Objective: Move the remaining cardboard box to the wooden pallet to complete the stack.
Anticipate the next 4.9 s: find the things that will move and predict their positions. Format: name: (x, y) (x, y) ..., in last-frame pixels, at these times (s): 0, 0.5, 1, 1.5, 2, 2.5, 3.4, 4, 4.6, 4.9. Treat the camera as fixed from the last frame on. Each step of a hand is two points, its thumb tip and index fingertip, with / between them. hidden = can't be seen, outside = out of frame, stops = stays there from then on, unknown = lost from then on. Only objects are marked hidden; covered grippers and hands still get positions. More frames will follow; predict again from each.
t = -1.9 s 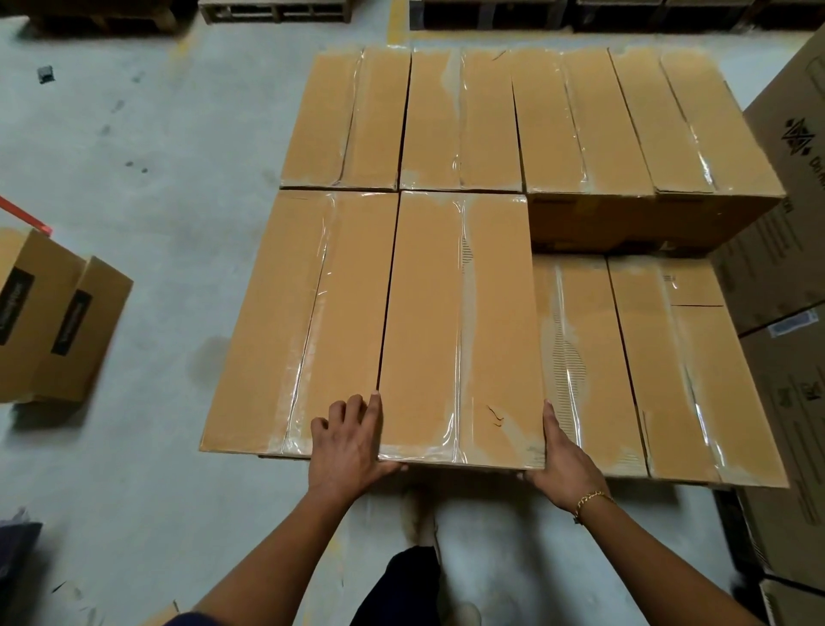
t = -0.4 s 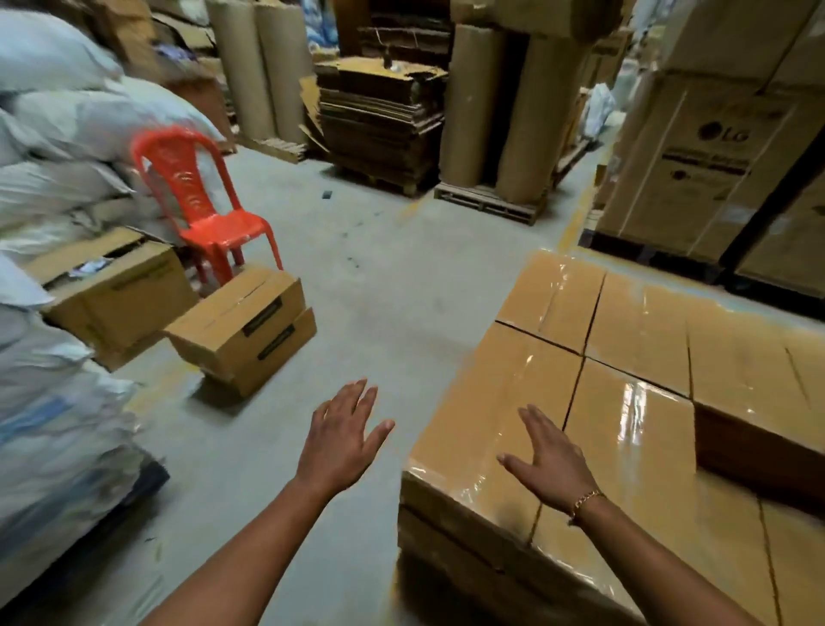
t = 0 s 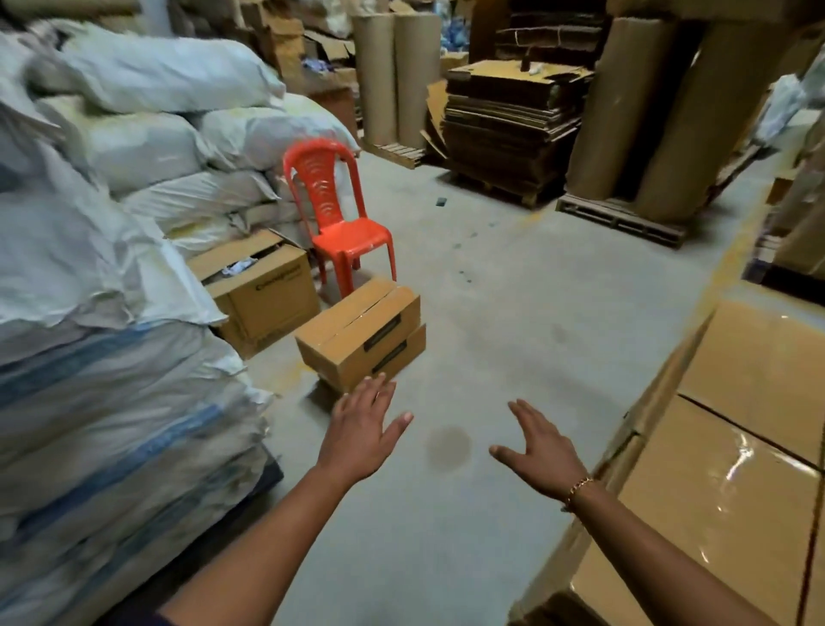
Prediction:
taped brown cardboard box: (360, 328) (360, 328) (360, 328) (371, 334) (374, 335) (404, 305) (564, 291) (682, 374) outside outside
left hand: (406, 410)/(393, 378) (341, 318)/(332, 309) (320, 292)/(311, 291) (315, 315)/(305, 314) (320, 308)/(315, 315) (349, 262)/(343, 268) (486, 220)/(480, 233) (586, 249)/(587, 266) (783, 530)/(751, 531) outside
right hand: (492, 444)/(511, 399) (403, 336)/(417, 314) (353, 308)/(369, 310) (337, 335)/(358, 352) (349, 324)/(356, 337) (382, 278)/(391, 287) (516, 260)/(531, 268) (568, 320)/(583, 330) outside outside

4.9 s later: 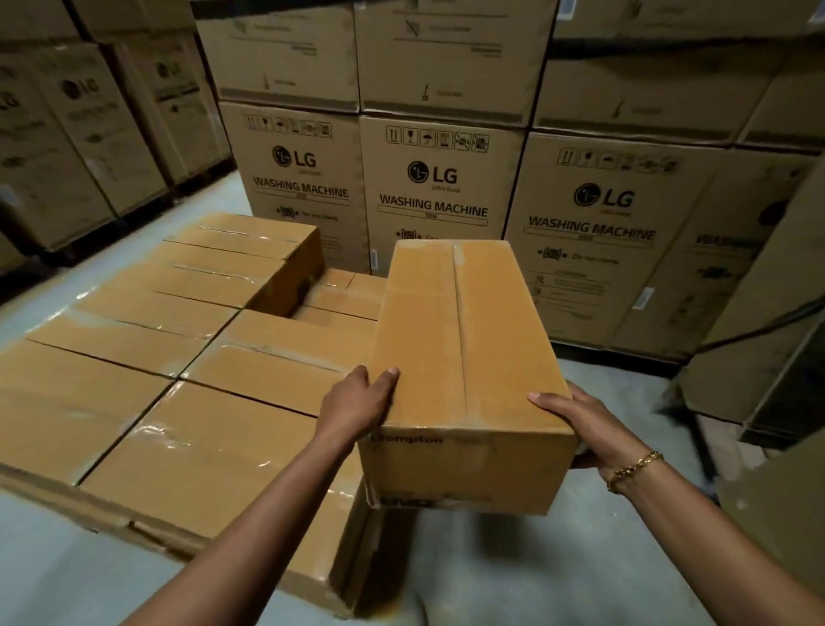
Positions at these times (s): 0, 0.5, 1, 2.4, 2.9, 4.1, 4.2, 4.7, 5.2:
taped brown cardboard box: (464, 358) (467, 299) (440, 280) (386, 330) (377, 340) (337, 338) (336, 338) (335, 340) (322, 337)
left hand: (393, 362)/(376, 382) (430, 293)/(413, 315) (437, 270)/(422, 291) (471, 310)/(423, 328) (458, 339)/(417, 339) (417, 330)/(377, 349) (416, 329)/(376, 350) (416, 333)/(375, 348) (423, 325)/(398, 338)
right hand: (529, 391)/(532, 386) (515, 288)/(516, 290) (487, 249)/(486, 252) (463, 296)/(442, 288) (473, 310)/(437, 293) (431, 301)/(400, 284) (431, 301)/(399, 284) (432, 300)/(402, 284) (435, 287)/(413, 274)

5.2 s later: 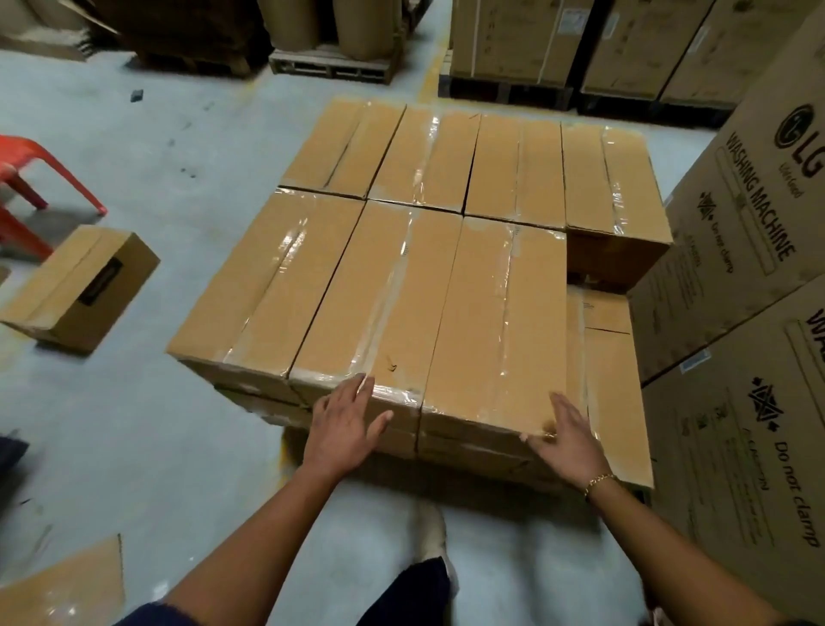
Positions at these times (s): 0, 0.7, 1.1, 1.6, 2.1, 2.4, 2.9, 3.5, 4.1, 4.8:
taped brown cardboard box: (80, 287) (80, 287) (80, 287) (80, 287) (80, 287) (80, 287) (94, 278) (41, 217) (57, 145) (62, 178)
left hand: (389, 406)/(369, 371) outside outside outside outside outside (4, 289)/(1, 304) outside outside outside
right hand: (520, 435)/(550, 392) (132, 319)/(160, 266) outside/(19, 244) outside outside (9, 285)/(42, 287) (40, 305)/(56, 309) outside/(15, 194) outside outside

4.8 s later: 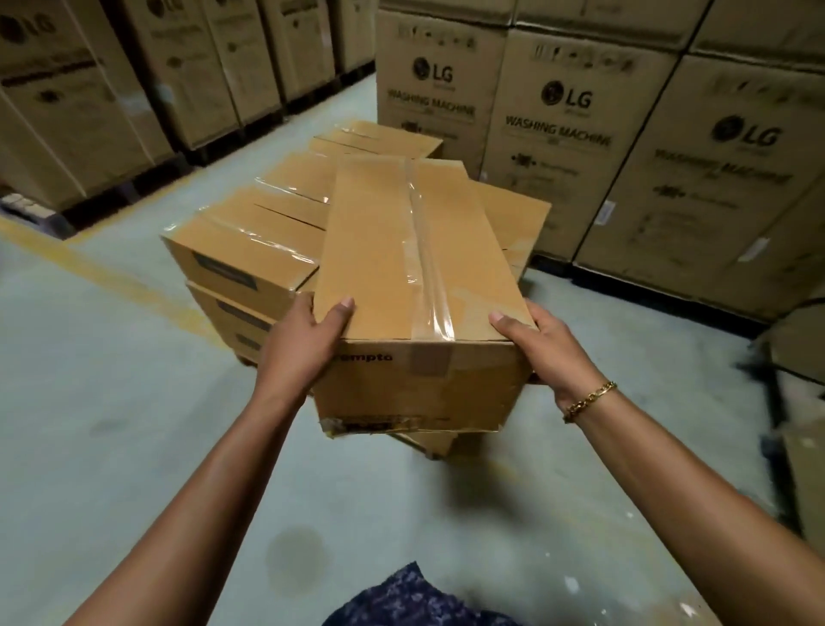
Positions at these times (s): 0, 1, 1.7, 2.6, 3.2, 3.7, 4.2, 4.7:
taped brown cardboard box: (415, 281) (605, 163) (581, 138) (533, 167) (530, 182) (521, 195) (521, 197) (519, 186)
left hand: (349, 290)/(328, 294) (594, 137)/(572, 151) (598, 110)/(583, 126) (588, 146)/(566, 160) (609, 178)/(575, 181) (592, 197)/(560, 194) (592, 200)/(556, 200) (591, 184)/(556, 184)
right hand: (493, 307)/(499, 297) (679, 144)/(675, 145) (644, 94)/(641, 94) (597, 130)/(585, 130) (613, 163)/(585, 161) (602, 185)/(576, 173) (600, 184)/(574, 173) (597, 173)/(575, 160)

